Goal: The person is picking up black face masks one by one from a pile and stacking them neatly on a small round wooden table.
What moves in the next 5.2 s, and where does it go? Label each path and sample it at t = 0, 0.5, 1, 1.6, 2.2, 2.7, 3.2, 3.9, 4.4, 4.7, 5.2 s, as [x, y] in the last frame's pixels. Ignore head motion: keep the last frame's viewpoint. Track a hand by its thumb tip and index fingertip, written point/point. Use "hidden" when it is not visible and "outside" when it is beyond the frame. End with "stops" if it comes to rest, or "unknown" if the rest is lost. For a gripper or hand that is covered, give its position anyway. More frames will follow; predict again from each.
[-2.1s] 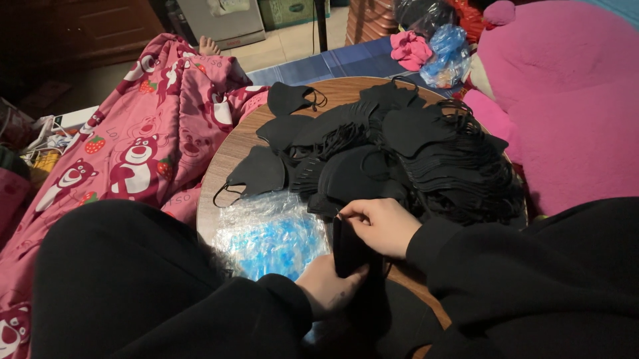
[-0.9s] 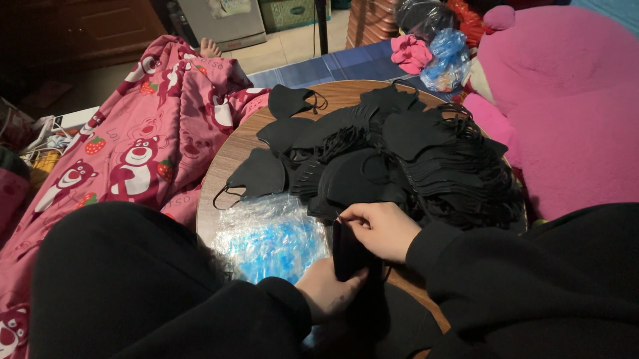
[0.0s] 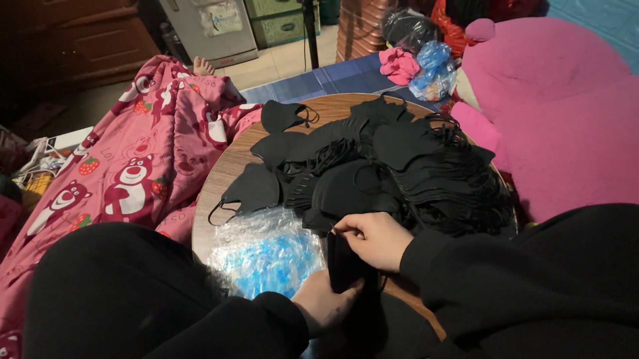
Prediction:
small stack of black face masks: [344, 262] [344, 262] [345, 262] [347, 262] [347, 259] [340, 240] [345, 228] [343, 228] [337, 230] [341, 224] [338, 224]
left hand: [355, 287]/[353, 289] [356, 286]/[356, 288] [356, 286]/[357, 286] [352, 288]/[356, 289] [355, 283]/[357, 290] [351, 260]/[362, 276] [348, 228]/[364, 259] [350, 245]/[362, 267] [359, 256]/[351, 271] [352, 252]/[351, 254] [345, 252]/[343, 251]
right hand: [349, 237]/[337, 235] [348, 238]/[337, 237] [349, 237]/[338, 236] [348, 237]/[338, 237] [350, 233]/[337, 234] [350, 215]/[340, 208] [351, 204]/[346, 190] [345, 205]/[337, 174] [328, 223]/[329, 187] [334, 220]/[335, 184] [330, 230]/[330, 184]

